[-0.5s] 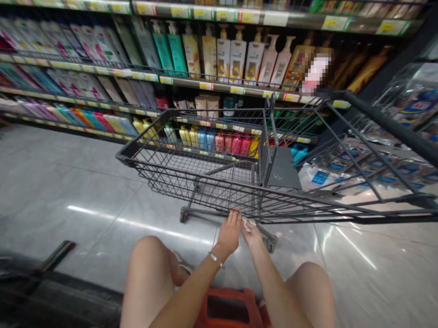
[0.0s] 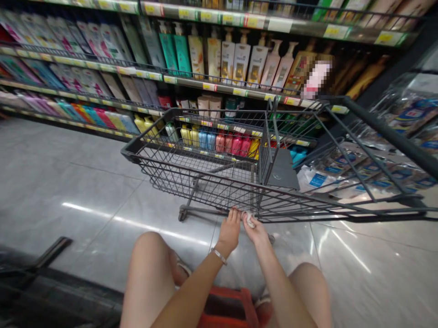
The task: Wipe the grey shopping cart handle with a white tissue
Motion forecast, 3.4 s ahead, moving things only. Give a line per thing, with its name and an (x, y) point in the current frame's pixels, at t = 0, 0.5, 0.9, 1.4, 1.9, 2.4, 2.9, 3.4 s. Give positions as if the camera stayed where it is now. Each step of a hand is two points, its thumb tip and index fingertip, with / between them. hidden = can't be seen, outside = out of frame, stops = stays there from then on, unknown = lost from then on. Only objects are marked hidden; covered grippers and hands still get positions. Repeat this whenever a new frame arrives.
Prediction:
white tissue: (250, 220) (255, 216) (246, 220) (248, 225) (268, 225) (297, 224) (356, 224) outside
left hand: (235, 231)/(241, 211) (235, 232)/(240, 210) (234, 232)/(239, 212) (231, 232)/(239, 213) (226, 238)/(235, 216) (249, 240)/(266, 222) (284, 227)/(289, 207) (277, 218)/(277, 215)
right hand: (247, 218)/(250, 214) (255, 213)/(259, 212) (244, 218)/(246, 214) (244, 222)/(247, 218) unknown

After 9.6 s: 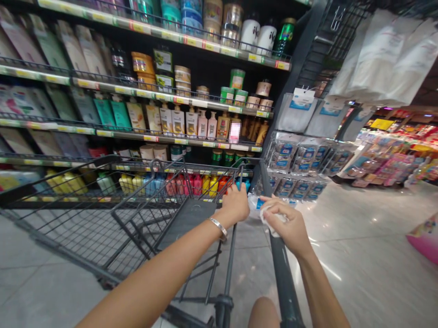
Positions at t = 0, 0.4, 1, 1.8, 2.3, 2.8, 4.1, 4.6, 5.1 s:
white tissue: (272, 220) (277, 246) (260, 174) (278, 297) (273, 288) (271, 224) (262, 211) (268, 261) (270, 252)
left hand: (243, 206)/(243, 185) (240, 203)/(241, 196) (240, 201)/(243, 199) (244, 205)/(248, 202) (241, 205)/(247, 204) (241, 206)/(246, 205) (243, 208)/(246, 206) stops
right hand: (265, 216)/(267, 226) (265, 236)/(268, 247) (258, 170)/(253, 168) (273, 290)/(268, 303) (269, 296)/(273, 312) (258, 216)/(265, 231) (259, 205)/(258, 217) (297, 261)/(277, 239) (283, 237)/(265, 231)

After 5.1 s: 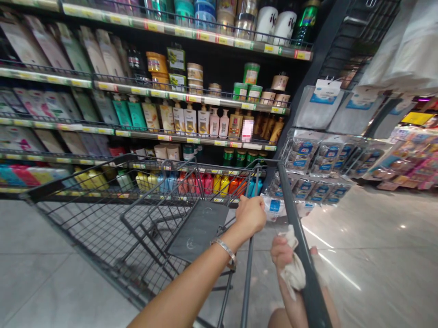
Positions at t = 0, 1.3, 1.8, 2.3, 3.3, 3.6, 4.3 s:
white tissue: (293, 264) (305, 298) (284, 218) (281, 207) (286, 181) (279, 169) (279, 172)
left hand: (258, 214)/(263, 212) (262, 214)/(267, 211) (261, 214)/(267, 211) (260, 213)/(265, 210) (247, 218)/(260, 216) stops
right hand: (309, 249)/(286, 240) (328, 280)/(300, 277) (292, 199)/(283, 204) (288, 192)/(281, 200) (283, 177)/(276, 184) (278, 166)/(274, 166) (274, 175)/(268, 173)

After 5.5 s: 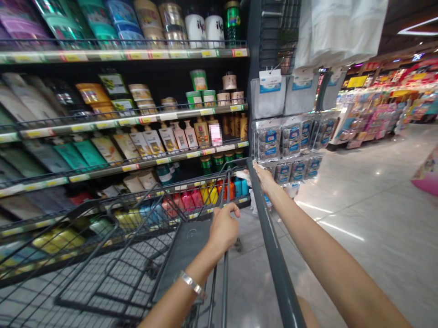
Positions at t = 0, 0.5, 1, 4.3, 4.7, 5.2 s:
white tissue: (244, 175) (272, 189) (265, 215) (233, 248) (237, 315) outside
grey wire shopping cart: (145, 268) (147, 267) (147, 273) (138, 279) stops
left hand: (229, 224)/(239, 217) (232, 221)/(239, 215) (230, 225)/(241, 220) (229, 241)/(239, 238) (229, 243)/(238, 239) (232, 242)/(239, 240)
right hand: (252, 163)/(250, 168) (269, 178)/(263, 172) (256, 218)/(249, 217) (222, 254)/(238, 261) outside outside

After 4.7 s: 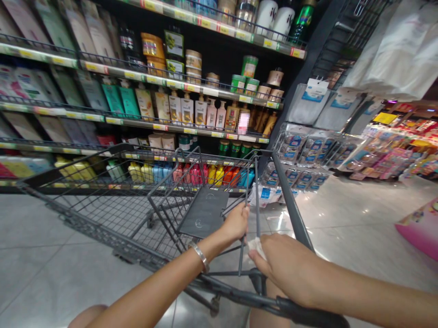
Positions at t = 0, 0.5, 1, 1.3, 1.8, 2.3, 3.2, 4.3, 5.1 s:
white tissue: (256, 248) (258, 263) (260, 246) (257, 270) (256, 274) (249, 275) (275, 282) (274, 269) (264, 257)
right hand: (253, 253)/(260, 264) (256, 264)/(250, 263) (258, 254)/(244, 247) (264, 270)/(252, 274) (260, 277)/(253, 290) (263, 274)/(253, 288) (267, 270)/(257, 275) (285, 282)/(262, 274) (262, 249)/(241, 251)

